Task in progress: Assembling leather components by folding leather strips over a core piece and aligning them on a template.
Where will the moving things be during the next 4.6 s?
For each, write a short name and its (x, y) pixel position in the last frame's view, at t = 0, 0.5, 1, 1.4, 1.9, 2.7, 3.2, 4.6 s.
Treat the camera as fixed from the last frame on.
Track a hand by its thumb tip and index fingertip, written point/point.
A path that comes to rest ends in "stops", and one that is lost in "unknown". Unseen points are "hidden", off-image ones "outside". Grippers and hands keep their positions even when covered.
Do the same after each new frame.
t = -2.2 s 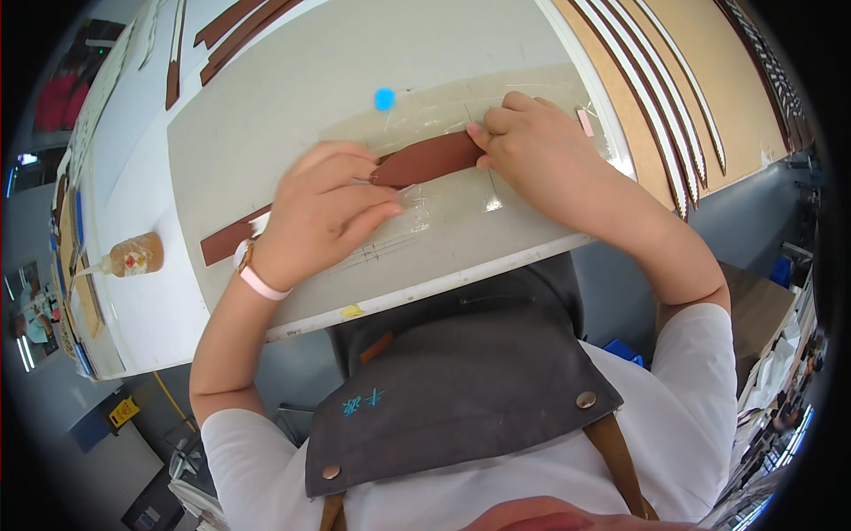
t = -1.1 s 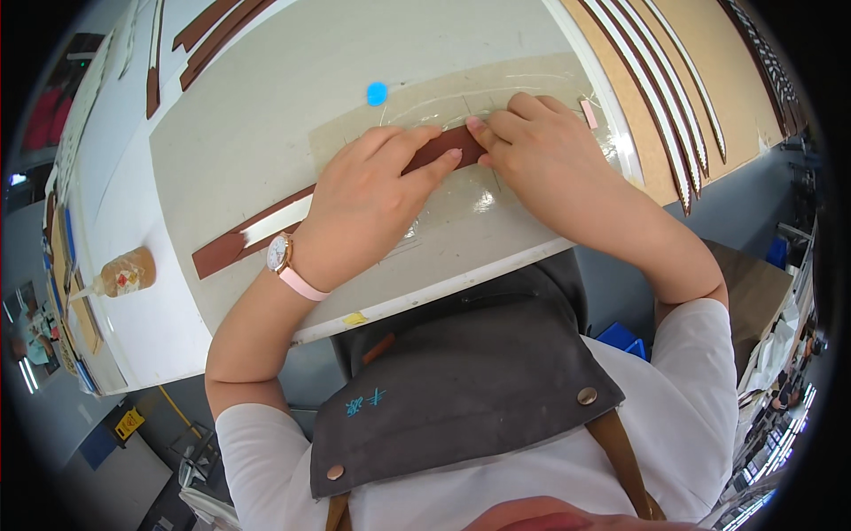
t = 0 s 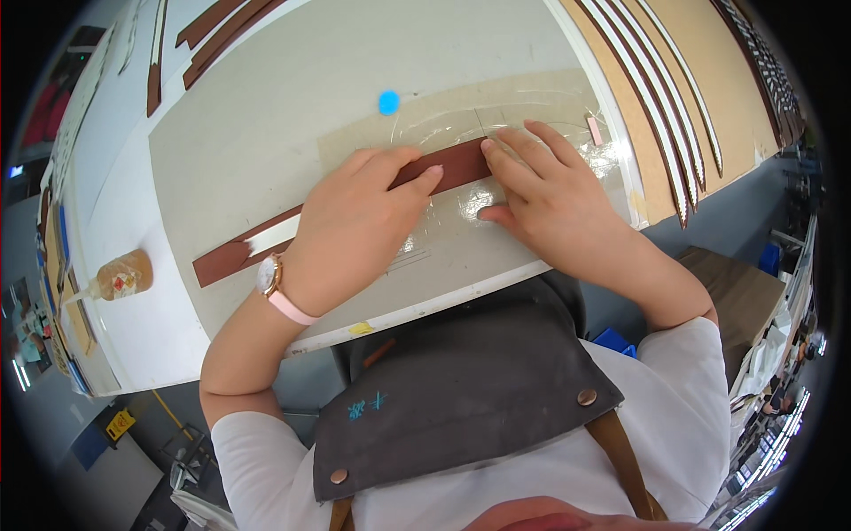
brown leather strip with both ends folded: (339, 212) (331, 215) (335, 217) (332, 217) (325, 242) (282, 235) (297, 238) (393, 212)
left hand: (411, 204)/(435, 175) (397, 203)/(421, 181) (400, 213)/(415, 189) (402, 210)/(401, 185) (418, 212)/(414, 182) (404, 220)/(411, 196) (362, 230)/(405, 193) (376, 246)/(394, 160)
right hand: (496, 217)/(498, 172) (486, 216)/(494, 171) (416, 259)/(422, 171) (481, 198)/(500, 132) (482, 171)/(480, 166) (422, 194)/(446, 206) (502, 192)/(451, 171) (639, 105)/(591, 92)

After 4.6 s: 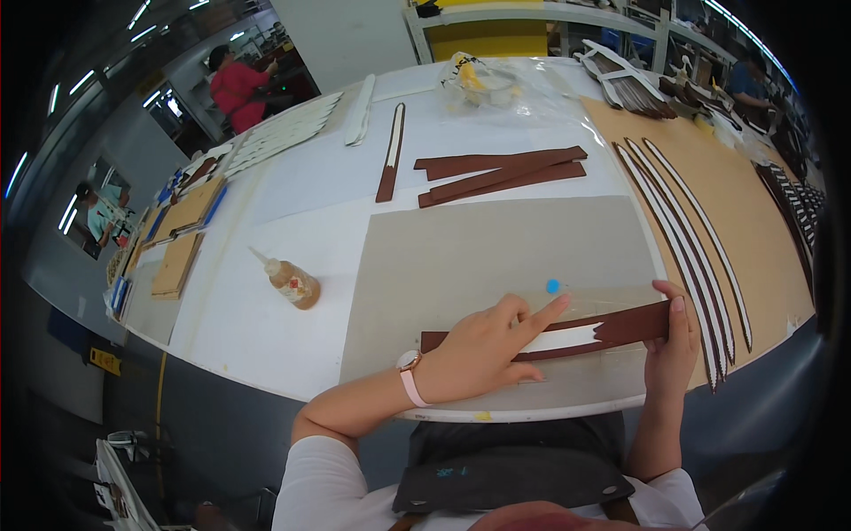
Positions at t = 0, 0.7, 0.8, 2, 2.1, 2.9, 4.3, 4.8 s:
brown leather strip with both ends folded: (548, 340) (491, 329) (499, 333) (504, 335) (502, 335) (491, 336) (471, 338) (467, 340)
small blue disc: (552, 285) (552, 285) (552, 285) (552, 285) (552, 285) (552, 285) (557, 330) (545, 326)
left hand: (532, 356)/(565, 308) (412, 329)/(433, 319) (410, 329)/(435, 318) (476, 351)/(495, 333) (494, 348)/(515, 331) (500, 353)/(524, 337) stops
right hand: (677, 298)/(655, 294) (607, 339)/(605, 319) (602, 346)/(602, 323) (593, 360)/(594, 342) (594, 359)/(594, 341) (566, 292)/(560, 272) (556, 334)/(557, 330) (546, 327)/(549, 324)

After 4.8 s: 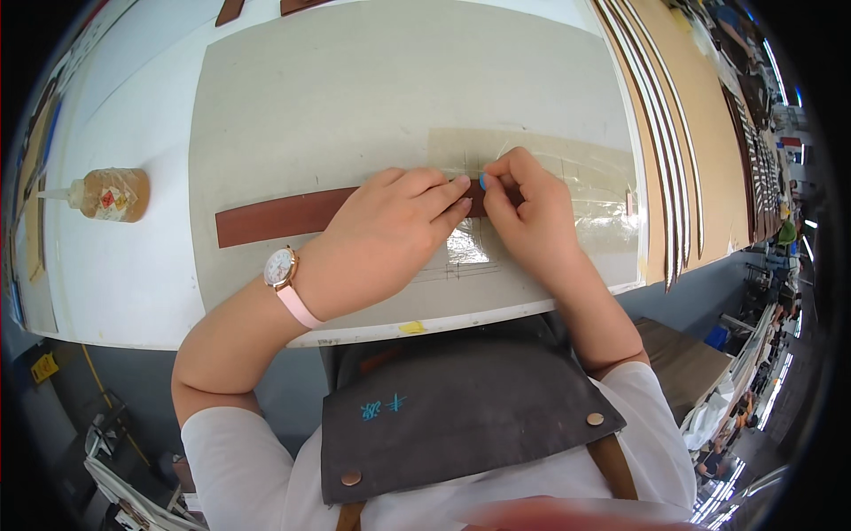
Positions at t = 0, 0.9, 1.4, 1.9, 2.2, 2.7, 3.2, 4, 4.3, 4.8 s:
brown leather strip with both ends folded: (366, 207) (446, 151) outside stops
small blue disc: (484, 181) (566, 102) stops
pointed brown leather strip with white core: (644, 119) (644, 119) (639, 121) (630, 118) (643, 112) (705, 130) (427, 208) (446, 188) (446, 197) (452, 193)
left hand: (426, 229)/(461, 203) (407, 145)/(402, 137) (449, 26)/outside (604, 190)/(651, 176) (631, 212)/(673, 200) (717, 125)/(759, 152) (320, 270)/(323, 207) (304, 235)/(300, 188) (309, 246)/(298, 196) (342, 233)/(360, 194)
right hand: (487, 183)/(492, 179) (610, 159)/(637, 123) (650, 200)/(667, 198) (651, 221)/(655, 217) (649, 229)/(655, 219) (734, 325)/(747, 308) (557, 241)/(561, 211) (560, 227)/(582, 191) (563, 235)/(581, 198) (564, 236)/(582, 197)

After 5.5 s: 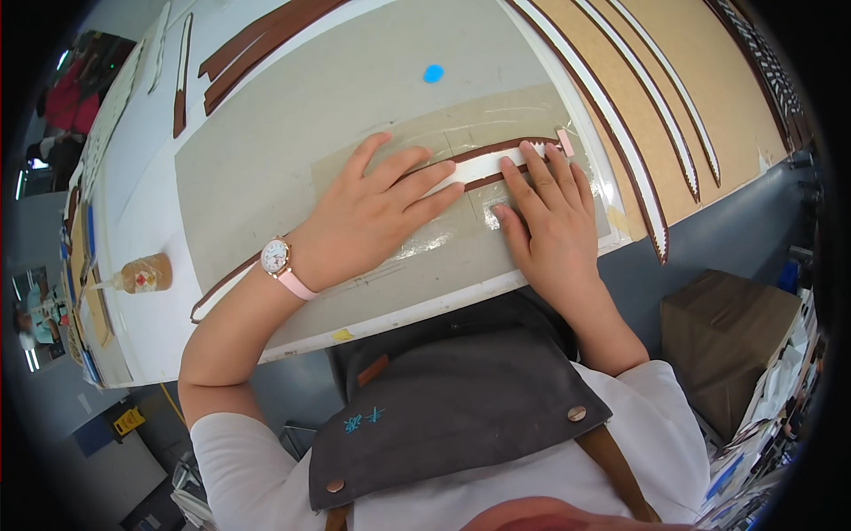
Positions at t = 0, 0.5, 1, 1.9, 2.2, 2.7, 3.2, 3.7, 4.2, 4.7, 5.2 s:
pointed brown leather strip with white core: (366, 202) (366, 202) (371, 210) (367, 207) (373, 203) (364, 215) (352, 216) (355, 215) (351, 214) (355, 212) (349, 217)
left hand: (412, 208)/(458, 187) (410, 206)/(458, 183) (413, 209)/(455, 188) (410, 213)/(455, 190) (415, 220)/(448, 202) (353, 252)/(365, 224) (419, 216)/(442, 186) (419, 210)/(447, 188) (412, 210)/(446, 188) (381, 232)/(397, 197) (381, 233)/(394, 206)
right hand: (501, 206)/(507, 164) (505, 209)/(511, 164) (522, 193)/(532, 158) (489, 194)/(472, 166) (471, 193)/(454, 159) (470, 191)/(464, 163) (473, 182)/(474, 177) (472, 191)/(462, 162) (489, 217)/(467, 184) (470, 215)/(473, 196) (479, 214)/(475, 198)

